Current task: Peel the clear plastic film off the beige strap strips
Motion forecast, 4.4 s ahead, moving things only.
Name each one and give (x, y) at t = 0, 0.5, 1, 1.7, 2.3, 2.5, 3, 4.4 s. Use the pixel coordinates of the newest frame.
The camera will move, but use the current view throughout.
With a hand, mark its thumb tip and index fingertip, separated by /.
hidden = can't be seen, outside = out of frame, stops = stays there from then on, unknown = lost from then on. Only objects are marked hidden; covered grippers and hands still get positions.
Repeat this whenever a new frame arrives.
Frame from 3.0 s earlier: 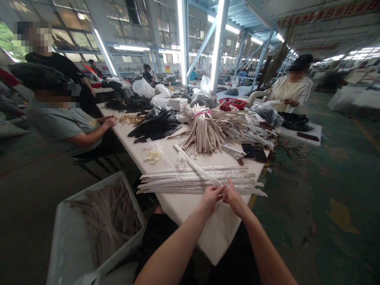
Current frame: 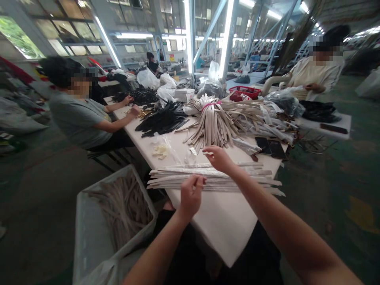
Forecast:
clear plastic sleeve: (201, 161) (199, 169) (208, 180) (198, 178) (200, 181) (201, 182) (201, 180) (199, 173)
right hand: (208, 157)/(205, 151) (198, 161)/(198, 162) (215, 189)/(215, 197) (229, 194)/(229, 200) (236, 192)/(238, 197) (238, 190)/(239, 195) (240, 186)/(243, 191) (254, 174)/(256, 173)

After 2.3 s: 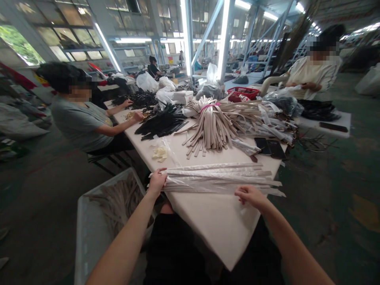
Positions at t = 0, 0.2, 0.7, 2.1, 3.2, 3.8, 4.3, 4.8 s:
clear plastic sleeve: (199, 183) (199, 184) (199, 182) (198, 175) (181, 176) (178, 176) (174, 176) (181, 179)
beige strap strip: hidden hidden hidden hidden hidden (212, 138) (218, 144) (226, 160)
right hand: (235, 193)/(238, 198) (236, 192)/(238, 196) (239, 187)/(242, 192) (253, 174)/(254, 173) (216, 166)/(217, 170) (209, 145)/(209, 147) (222, 162)/(221, 159) (224, 176)/(222, 181)

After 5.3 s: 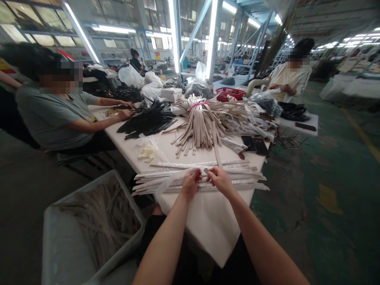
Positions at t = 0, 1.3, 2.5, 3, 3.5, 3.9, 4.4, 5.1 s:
clear plastic sleeve: (170, 180) (171, 178) (173, 179) (169, 184) (173, 182) (193, 197) (169, 181) (169, 178)
left hand: (200, 170)/(200, 173) (201, 170)/(202, 174) (200, 170)/(207, 175) (201, 172)/(207, 181) (202, 172)/(206, 174) (197, 168)/(198, 170) stops
right hand: (208, 173)/(207, 175) (207, 175)/(209, 176) (208, 171)/(209, 175) (208, 165)/(210, 167) (200, 170)/(204, 173) (204, 165)/(206, 169) (207, 171)/(208, 174) (208, 167)/(208, 171)

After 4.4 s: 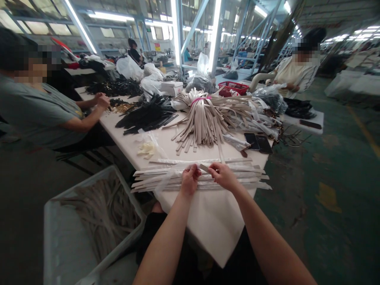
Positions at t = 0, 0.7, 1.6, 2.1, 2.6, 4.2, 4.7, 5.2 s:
beige strap strip: (221, 159) (221, 158) (224, 159) (224, 158) (224, 158) hidden hidden (185, 164)
left hand: (196, 165)/(197, 167) (196, 166)/(199, 165) (198, 167)/(201, 168) (200, 167)/(201, 168) (200, 168)/(203, 169) (156, 191)/(156, 189) (146, 193)/(147, 193) unknown

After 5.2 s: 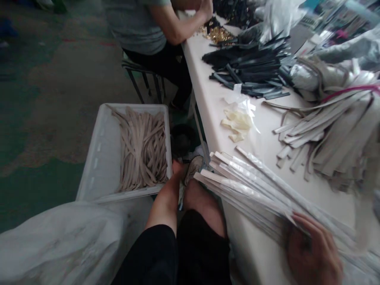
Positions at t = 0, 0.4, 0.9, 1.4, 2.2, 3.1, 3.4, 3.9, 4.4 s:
clear plastic sleeve: hidden (162, 164) hidden hidden outside outside outside outside outside
beige strap strip: (362, 230) outside hidden hidden outside outside outside outside outside
right hand: (293, 230)/(294, 217) (315, 253)/(314, 242) unknown

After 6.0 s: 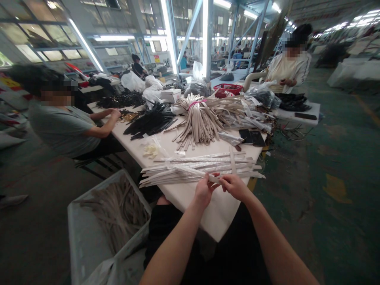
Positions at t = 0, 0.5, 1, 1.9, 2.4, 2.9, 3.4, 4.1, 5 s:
clear plastic sleeve: (175, 165) (176, 164) (173, 165) (174, 167) (173, 167) (168, 160) (169, 159) (172, 160) (175, 159)
beige strap strip: (223, 180) (221, 178) (215, 176) (213, 175) (210, 181) (206, 173) (201, 172) (204, 174) (201, 172)
left hand: (208, 173)/(216, 175) (211, 173)/(218, 174) (207, 171)/(213, 171) (203, 169)/(211, 171) (200, 170)/(208, 172) (190, 163)/(193, 160) (193, 162)/(195, 163) (192, 160)/(195, 164) (202, 170)/(205, 177)
right hand: (219, 180)/(223, 189) (218, 178)/(216, 184) (214, 177)/(215, 182) (213, 178)/(214, 185) (215, 181)/(218, 189) (215, 177)/(217, 183) (207, 176)/(208, 181) (214, 177)/(216, 184) (218, 178)/(218, 186)

